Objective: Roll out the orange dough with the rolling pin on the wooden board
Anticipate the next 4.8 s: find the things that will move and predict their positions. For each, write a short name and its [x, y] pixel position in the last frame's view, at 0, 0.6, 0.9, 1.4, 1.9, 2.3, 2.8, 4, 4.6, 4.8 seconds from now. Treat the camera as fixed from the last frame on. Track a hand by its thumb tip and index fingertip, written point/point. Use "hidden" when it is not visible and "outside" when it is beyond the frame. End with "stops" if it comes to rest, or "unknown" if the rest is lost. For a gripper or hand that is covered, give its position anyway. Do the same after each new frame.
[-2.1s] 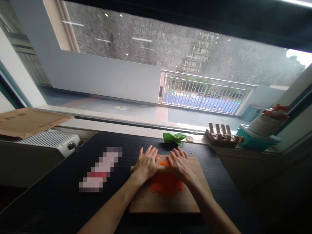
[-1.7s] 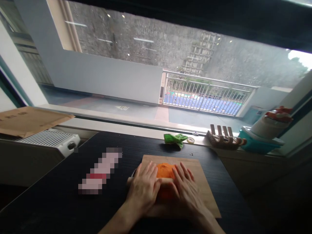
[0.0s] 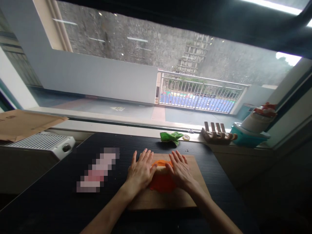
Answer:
wooden rolling pin: [159, 170] [155, 183] [160, 158] [157, 169] [156, 182] [159, 160] [157, 161] [153, 176] [154, 185] [145, 178]
left hand: [154, 164]/[152, 154] [152, 192]/[155, 172] [159, 151]/[157, 144] [157, 169]/[158, 156] [155, 194]/[158, 175] [159, 153]/[157, 147] [151, 157]/[152, 150] [144, 192]/[149, 175] [133, 202]/[142, 186] [130, 190]/[136, 177]
right hand: [167, 165]/[170, 156] [169, 196]/[169, 174] [166, 152]/[168, 147] [169, 171]/[167, 158] [169, 199]/[168, 176] [166, 154]/[167, 151] [163, 156]/[164, 152] [162, 179]/[160, 164] [165, 186]/[163, 167] [153, 165]/[154, 156]

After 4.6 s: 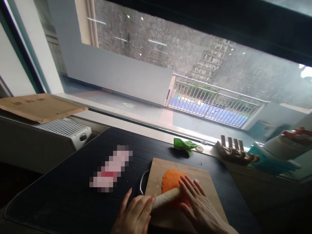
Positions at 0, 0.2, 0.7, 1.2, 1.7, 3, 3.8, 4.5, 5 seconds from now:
wooden rolling pin: [168, 197] [158, 186] [167, 200] [151, 181] [155, 194] [166, 208] [167, 200] [173, 191] [168, 178]
left hand: [146, 212]/[157, 196] [144, 197]/[151, 184] [155, 209]/[162, 202] [139, 194]/[144, 182] [142, 207]/[148, 194] [160, 227]/[166, 219] [154, 216]/[162, 204] [154, 197]/[163, 186] [151, 181]/[159, 171]
right hand: [179, 200]/[177, 178] [167, 173]/[167, 162] [180, 198]/[178, 178] [161, 158]/[162, 153] [163, 168]/[163, 159] [171, 180]/[166, 168] [179, 185]/[178, 170] [186, 205]/[188, 183] [177, 180]/[178, 168]

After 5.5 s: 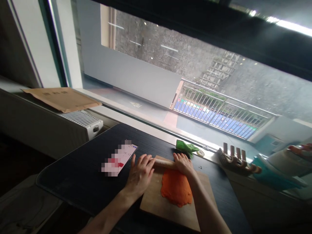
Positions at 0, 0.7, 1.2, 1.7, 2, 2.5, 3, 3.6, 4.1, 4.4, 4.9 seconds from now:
wooden rolling pin: [164, 164] [173, 164] [177, 169] [170, 180] [171, 181] [172, 177] [170, 186] [168, 191] [164, 200] [169, 178] [170, 186]
left hand: [151, 168]/[158, 159] [170, 156]/[170, 154] [171, 161]/[172, 159] [167, 165]/[169, 159] [168, 166]/[169, 160] [173, 159]/[171, 155] [167, 170]/[167, 161] [163, 176]/[164, 167] [155, 193]/[160, 176] [170, 160]/[167, 154] [168, 173]/[169, 162]

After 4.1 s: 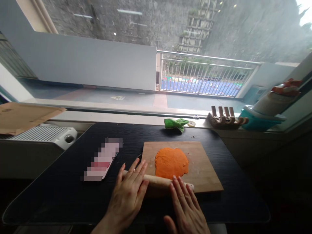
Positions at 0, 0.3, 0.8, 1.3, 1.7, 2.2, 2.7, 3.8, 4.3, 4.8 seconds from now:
wooden rolling pin: [158, 182] [162, 159] [163, 166] [159, 170] [166, 153] [165, 155] [162, 165] [164, 156] [164, 151] [165, 173]
left hand: [148, 179]/[150, 162] [158, 143]/[155, 137] [159, 156]/[158, 144] [159, 167]/[159, 152] [167, 139]/[163, 133] [166, 142]/[164, 135] [164, 164]/[164, 150] [165, 149]/[164, 141] [166, 139]/[164, 134] [153, 177]/[159, 163]
right hand: [165, 209]/[171, 182] [169, 154]/[174, 144] [171, 169]/[176, 155] [170, 183]/[176, 163] [175, 146]/[179, 140] [175, 148]/[180, 139] [174, 170]/[178, 154] [175, 152]/[178, 143] [173, 141]/[178, 136] [183, 182]/[178, 171]

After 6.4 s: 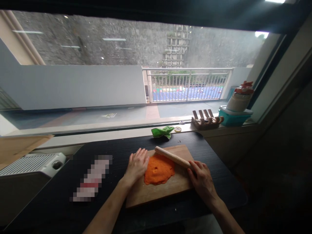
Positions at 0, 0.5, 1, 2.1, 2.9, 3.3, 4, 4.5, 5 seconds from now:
wooden rolling pin: [176, 159] [164, 163] [164, 170] [156, 174] [160, 168] [161, 163] [163, 160] [165, 159] [156, 167]
wooden cutting board: [161, 173] [166, 186] stops
orange dough: [158, 170] [162, 184] [163, 188] stops
left hand: [147, 158]/[147, 151] [138, 176]/[137, 167] [144, 164]/[145, 153] [131, 171]/[133, 160] [132, 171]/[134, 162] [132, 171]/[133, 162] [132, 171]/[134, 162] [131, 171]/[133, 162] [147, 176]/[149, 170]
right hand: [190, 168]/[188, 161] [181, 170]/[177, 167] [170, 162]/[169, 156] [165, 161]/[167, 153] [164, 158]/[165, 150] [161, 159]/[164, 151] [160, 158]/[163, 150] [161, 156]/[163, 158] [166, 154]/[165, 156]

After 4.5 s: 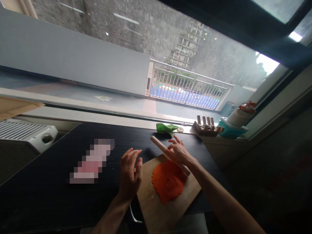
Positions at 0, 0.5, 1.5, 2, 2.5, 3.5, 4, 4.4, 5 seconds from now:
wooden rolling pin: [170, 155] [161, 161] [167, 175] [167, 178] [166, 173] [165, 163] [165, 166] [164, 164] [165, 176]
left hand: [140, 160]/[143, 152] [153, 168]/[155, 163] [148, 179]/[151, 170] [149, 179]/[149, 165] [146, 176]/[140, 159] [144, 176]/[140, 160] [141, 175]/[138, 160] stops
right hand: [166, 151]/[167, 154] [172, 151]/[169, 152] [161, 158]/[160, 151] [162, 161]/[161, 155] [161, 159]/[162, 150] [160, 152]/[161, 146] [159, 154]/[160, 147] [159, 154]/[160, 148] [158, 169]/[157, 157]

